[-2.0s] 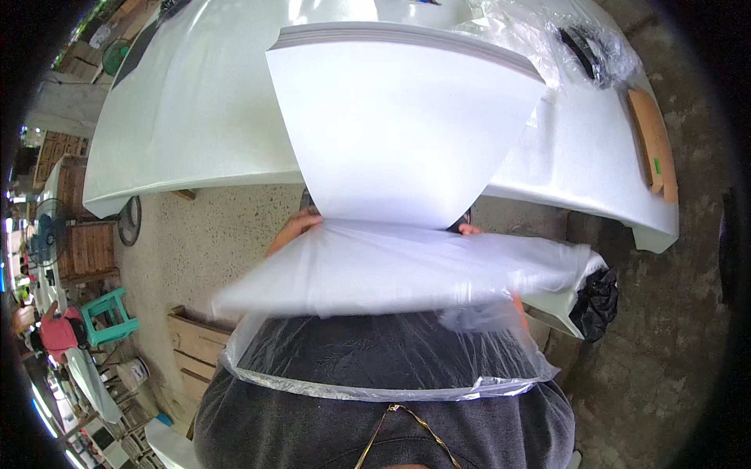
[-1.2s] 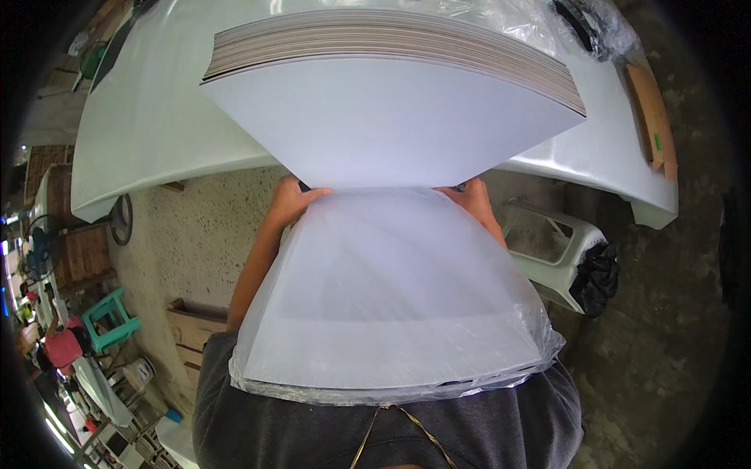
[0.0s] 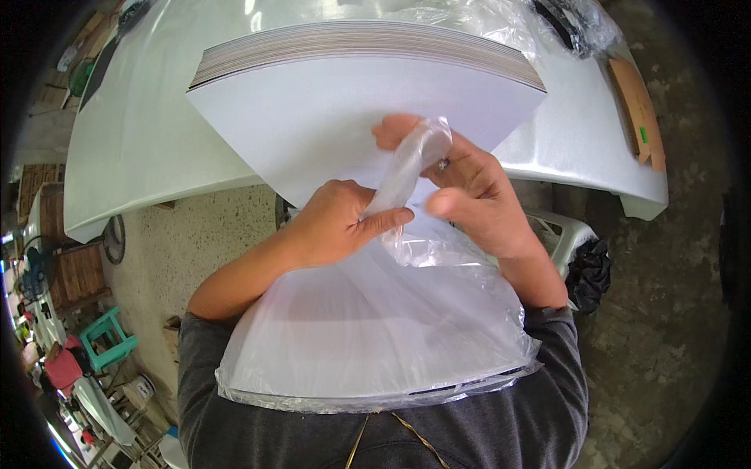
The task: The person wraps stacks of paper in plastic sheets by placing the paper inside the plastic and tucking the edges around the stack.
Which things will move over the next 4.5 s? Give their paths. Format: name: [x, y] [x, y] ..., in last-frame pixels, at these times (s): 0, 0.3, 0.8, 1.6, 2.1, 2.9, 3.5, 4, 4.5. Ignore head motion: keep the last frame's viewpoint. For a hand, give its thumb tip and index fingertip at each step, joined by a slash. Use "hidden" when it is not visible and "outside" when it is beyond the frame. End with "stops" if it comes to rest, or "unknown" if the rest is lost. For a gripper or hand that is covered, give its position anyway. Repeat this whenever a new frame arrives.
black-and-white paper board: [358, 117] [358, 117] [358, 117] [358, 117] [358, 117] [355, 141] [358, 167] [373, 297] [361, 293]
clear plastic bag: [417, 199] [420, 199] [424, 209] [390, 195] [382, 214] [358, 140] [361, 164] [375, 297] [364, 301]
left hand: [409, 218]/[397, 219] [396, 198]/[388, 187] [393, 175]/[389, 173] [249, 155]/[272, 142] [243, 135]/[255, 167] [221, 143]/[212, 100] [230, 179]/[254, 158] [246, 231]/[258, 219] [292, 206]/[287, 196]
right hand: [441, 162]/[400, 130] [418, 167]/[411, 161] [418, 165]/[423, 175] [492, 223]/[482, 195] [483, 268]/[457, 244] [540, 136]/[537, 101] [489, 177]/[475, 163] [483, 232]/[474, 227] [433, 193]/[440, 185]

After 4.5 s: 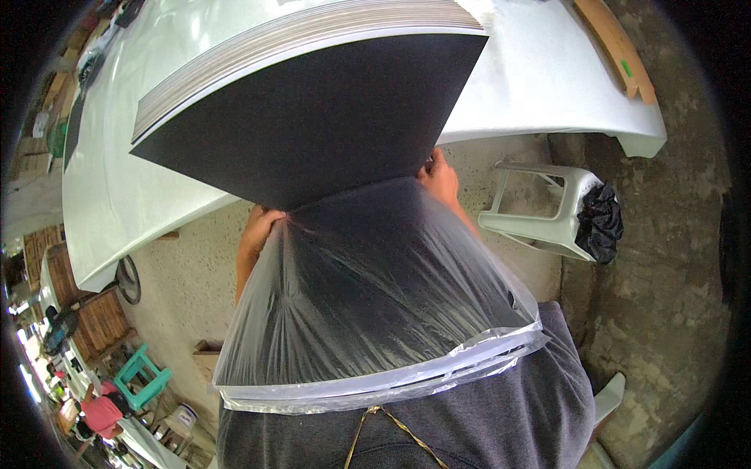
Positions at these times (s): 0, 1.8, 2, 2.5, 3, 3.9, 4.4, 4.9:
black-and-white paper board: [370, 284] [367, 317] stops
clear plastic bag: [373, 291] [368, 324] stops
clear plastic bag: hidden [404, 212] [377, 164] [375, 184] [361, 182] [378, 181] [362, 195] [359, 206]
left hand: [281, 213]/[276, 204] [336, 247]/[333, 233] [321, 210]/[314, 201] [363, 191]/[349, 171] [318, 140]/[318, 154] [330, 154]/[327, 142] [321, 203]/[301, 183] [348, 174]/[342, 173]
right hand: [420, 168]/[426, 159] [560, 137]/[508, 81] [453, 152]/[426, 106] [406, 162]/[387, 158] [383, 184]/[379, 169] [482, 202]/[455, 187] [445, 134]/[402, 108] [395, 161]/[391, 162]

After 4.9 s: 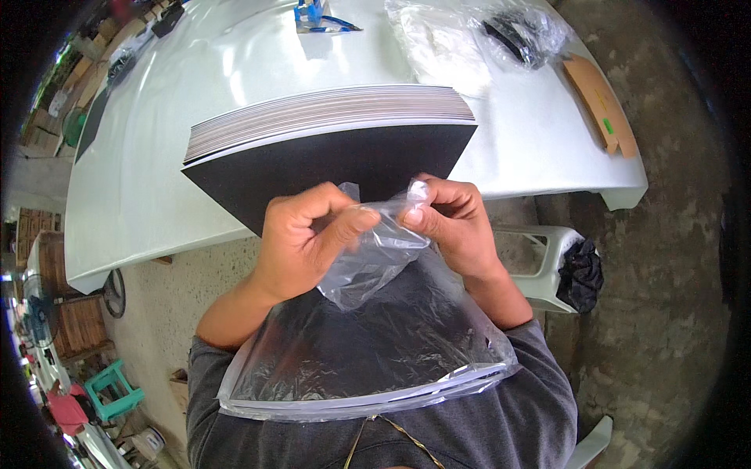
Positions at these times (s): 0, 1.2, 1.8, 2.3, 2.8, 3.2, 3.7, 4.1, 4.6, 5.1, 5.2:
black-and-white paper board: [338, 164] [338, 164] [338, 164] [346, 266] [344, 200] [348, 273] [365, 314] [366, 302] stops
clear plastic bag: [373, 246] [390, 264] [341, 247] [324, 308] [328, 211] [340, 284] [364, 320] [365, 309] stops
pile of clear plastic bags: [439, 47] [439, 47] [439, 47] [439, 47] [439, 47] [439, 47] [439, 47] [439, 47] [439, 47] [442, 53] [435, 66]
left hand: [368, 220]/[362, 220] [258, 221]/[282, 225] [281, 282]/[278, 220] [245, 328]/[248, 298] [234, 243]/[236, 222] [270, 264]/[272, 257] [287, 254]/[289, 247] [254, 248]/[253, 245] [253, 264]/[250, 260] [261, 257]/[257, 253] [263, 260]/[259, 256]
right hand: [404, 214]/[400, 215] [507, 241]/[468, 221] [539, 173]/[567, 171] [492, 229]/[493, 219] [458, 217]/[455, 213] [443, 235]/[438, 227] [420, 226]/[420, 221] [475, 189]/[481, 187] [459, 69]/[460, 68] [471, 85]/[474, 84] [457, 85]/[457, 85]

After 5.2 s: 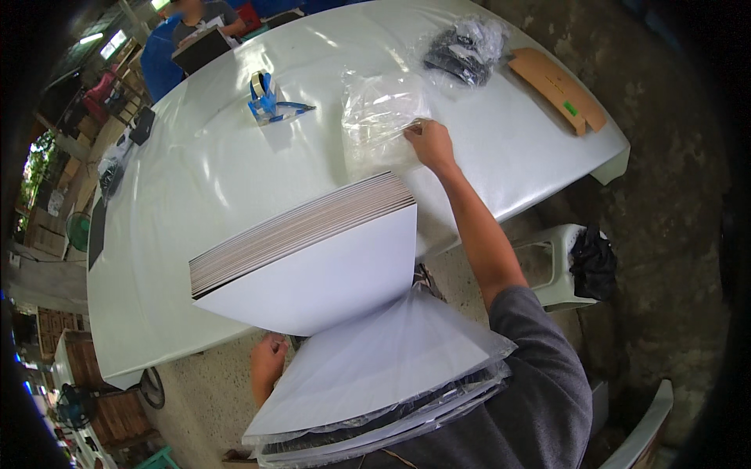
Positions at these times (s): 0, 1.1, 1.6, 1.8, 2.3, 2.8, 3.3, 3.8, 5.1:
bunch of clear plastic bags: [385, 123] [383, 137] [414, 19] [399, 54] [401, 21] [279, 52] [250, 100] [209, 132] [284, 37]
pile of clear plastic bags: [385, 129] [376, 140] [417, 24] [380, 85] [378, 116] stops
left hand: [285, 344]/[281, 341] [293, 339]/[288, 338] [292, 335]/[286, 328] [291, 342]/[286, 338] [284, 339]/[279, 336] [139, 220]/[125, 171] [189, 92]/[186, 103] [182, 77]/[190, 77] [276, 174]/[287, 129]
right hand: [413, 135]/[414, 134] [406, 146]/[395, 136] [409, 25]/[418, 16] [407, 17]/[406, 15] outside outside [330, 2]/outside [268, 23]/[266, 68] outside

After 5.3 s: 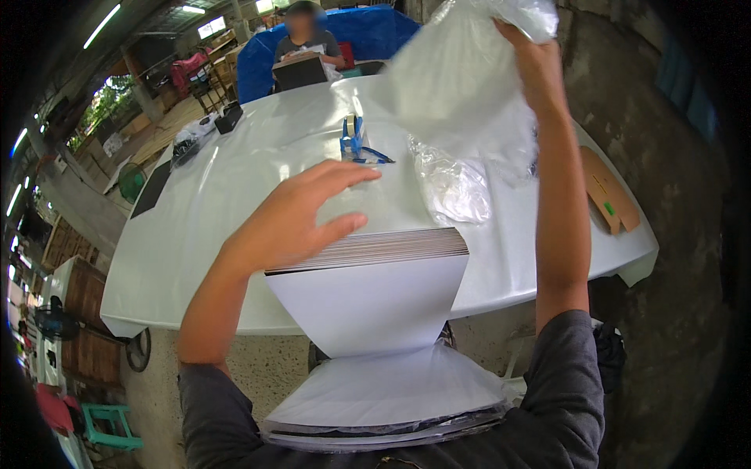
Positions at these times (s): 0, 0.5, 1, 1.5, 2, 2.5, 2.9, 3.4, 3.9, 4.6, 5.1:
bunch of clear plastic bags: [469, 76] [461, 306] [419, 304] [412, 313] [347, 270] [433, 387] [482, 282] [443, 310] [430, 316] [416, 329] [405, 334]
left hand: [357, 229]/[373, 178] [438, 358]/[446, 340] [406, 317]/[399, 310] [403, 319]/[400, 302] [242, 240]/[246, 226] [395, 467]/outside [444, 385]/[470, 373] [423, 365]/[434, 312] [418, 329]/[412, 306] [395, 304]/[395, 299] [385, 293]/[387, 289]
right hand: [496, 23]/[506, 7] [469, 304]/[464, 268] [423, 301]/[421, 292] [417, 312]/[413, 307] [482, 282]/[487, 257] [470, 267]/[421, 292] [545, 212]/[516, 206] [470, 293]/[460, 269] [447, 294]/[445, 269] [435, 297]/[435, 282] [455, 302]/[432, 308]

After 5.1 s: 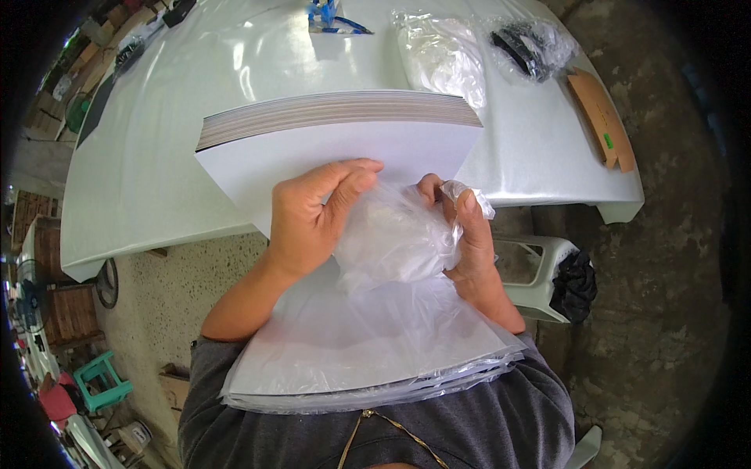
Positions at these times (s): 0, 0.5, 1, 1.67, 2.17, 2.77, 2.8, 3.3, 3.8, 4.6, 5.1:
black-and-white paper board: [338, 150] [338, 150] [338, 150] [338, 150] [338, 150] [338, 150] [338, 150] [338, 150] [338, 150] [346, 225] [360, 340]
bunch of clear plastic bags: [397, 234] [396, 225] [408, 243] [409, 211] [373, 231] [404, 232] [425, 239] [424, 258] [357, 228] [362, 231] [368, 346]
left hand: [370, 175]/[372, 170] [332, 147]/[351, 183] [372, 205]/[373, 196] [356, 168]/[370, 174] [236, 157]/[249, 170] [295, 205]/[318, 198] [319, 215]/[333, 207] [294, 209]/[314, 216] [170, 324]/[209, 290] [209, 229]/[230, 198] [273, 277]/[274, 272]
right hand: [471, 198]/[432, 202] [436, 253]/[426, 226] [443, 194]/[449, 201] [453, 196]/[446, 185] [452, 230]/[450, 203] [495, 206]/[480, 190] [515, 186]/[495, 170] [525, 253]/[501, 198] [522, 173]/[541, 173] [485, 200]/[475, 204] [439, 271]/[434, 269]

